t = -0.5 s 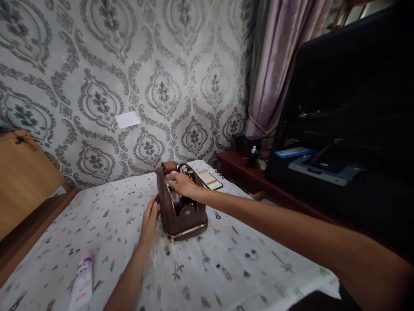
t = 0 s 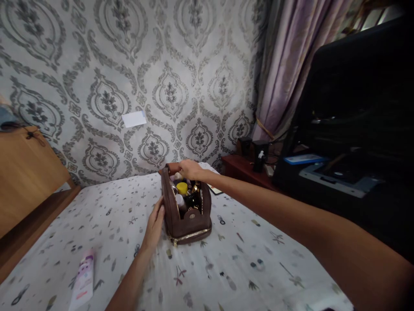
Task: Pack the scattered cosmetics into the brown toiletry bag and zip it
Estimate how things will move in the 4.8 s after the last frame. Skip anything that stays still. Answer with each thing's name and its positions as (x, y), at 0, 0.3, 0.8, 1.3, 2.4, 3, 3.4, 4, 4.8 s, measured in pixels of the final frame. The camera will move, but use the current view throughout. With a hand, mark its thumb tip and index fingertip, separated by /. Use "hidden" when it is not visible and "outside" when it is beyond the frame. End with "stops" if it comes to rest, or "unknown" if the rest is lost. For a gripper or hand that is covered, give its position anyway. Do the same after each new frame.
pink and white cosmetic tube: (84, 278) (84, 278) (84, 278) (84, 278) (84, 278) (84, 270) (83, 265) (143, 240) (141, 226)
small cream-colored jar: hidden hidden (177, 168) (182, 173) (182, 183) stops
left hand: (163, 205)/(165, 197) (163, 206)/(165, 197) (163, 207)/(165, 198) (162, 208)/(164, 199) (161, 207)/(165, 200) (110, 239)/(109, 231) (93, 262)/(85, 262) (141, 234)/(144, 223) (137, 214)/(144, 211)

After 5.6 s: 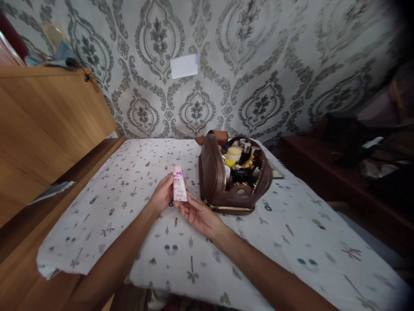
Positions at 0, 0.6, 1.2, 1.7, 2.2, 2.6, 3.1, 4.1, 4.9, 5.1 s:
pink and white cosmetic tube: (179, 185) (175, 183) (174, 184) (174, 184) (170, 188) (181, 192) (215, 173) (236, 135) (233, 139) (226, 143)
left hand: (176, 174)/(181, 173) (173, 173)/(180, 172) (169, 172)/(172, 170) (165, 171)/(170, 168) (162, 170)/(169, 173) (172, 175)/(180, 176) unknown
right hand: (185, 196)/(183, 193) (184, 197)/(180, 193) (187, 197)/(181, 193) (189, 197)/(185, 197) (184, 203)/(185, 202) (187, 202)/(185, 203) (223, 182)/(214, 186) (247, 134)/(242, 136) (237, 135)/(233, 134) (228, 139)/(226, 139)

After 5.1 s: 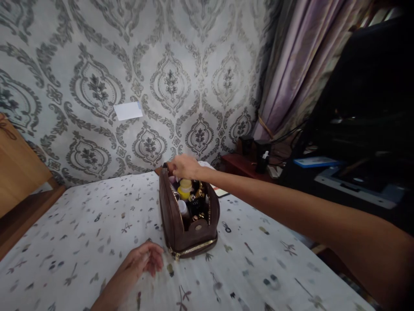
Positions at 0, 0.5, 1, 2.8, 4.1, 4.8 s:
brown toiletry bag: (190, 217) (190, 217) (190, 217) (191, 212) (194, 215) (198, 223)
left hand: (146, 251)/(162, 254) (147, 255)/(163, 257) (147, 244)/(158, 247) (172, 163)/(170, 159) (176, 176)/(181, 167) (180, 200)/(183, 204)
right hand: (176, 174)/(175, 174) (180, 171)/(178, 175) (188, 163)/(185, 165) (178, 160)/(179, 159) (189, 173)/(185, 171) (204, 188)/(198, 193)

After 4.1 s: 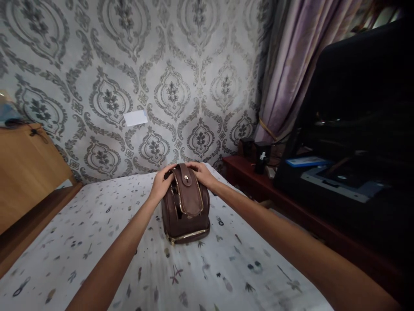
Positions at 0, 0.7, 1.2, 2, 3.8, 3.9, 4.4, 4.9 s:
left hand: (174, 174)/(178, 167) (174, 193)/(178, 197) (178, 189)/(178, 192) (179, 191)/(172, 179) (172, 171)/(178, 166) (172, 172)/(178, 166) (171, 171)/(174, 165) (174, 169)/(170, 172)
right hand: (184, 172)/(181, 170) (195, 184)/(192, 189) (189, 185)/(188, 181) (191, 186)/(189, 178) unknown

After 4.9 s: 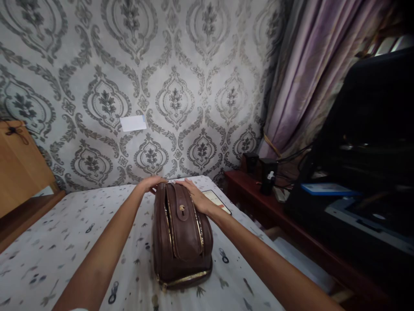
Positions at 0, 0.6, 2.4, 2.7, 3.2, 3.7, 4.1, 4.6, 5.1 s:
left hand: (171, 182)/(166, 185) (167, 176)/(166, 178) (179, 183)/(179, 182) (180, 180)/(177, 180) (182, 174)/(176, 174) (182, 175)/(179, 176) (185, 183)/(184, 180) (183, 177)/(178, 179) (186, 179)/(181, 180)
right hand: (178, 190)/(173, 183) (180, 190)/(173, 183) (183, 183)/(182, 184) (182, 186)/(183, 184) (180, 185)/(178, 181) (180, 184)/(176, 179) (180, 184)/(177, 179) (181, 187)/(182, 180) (182, 186)/(181, 179)

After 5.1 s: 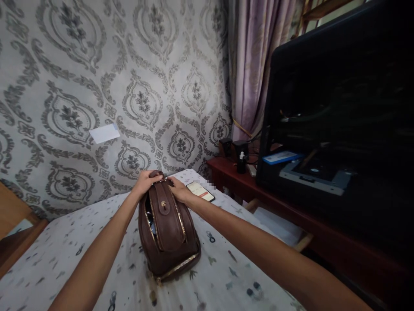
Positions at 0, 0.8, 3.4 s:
left hand: (163, 177)/(160, 180) (163, 177)/(160, 180) (149, 180)/(149, 182)

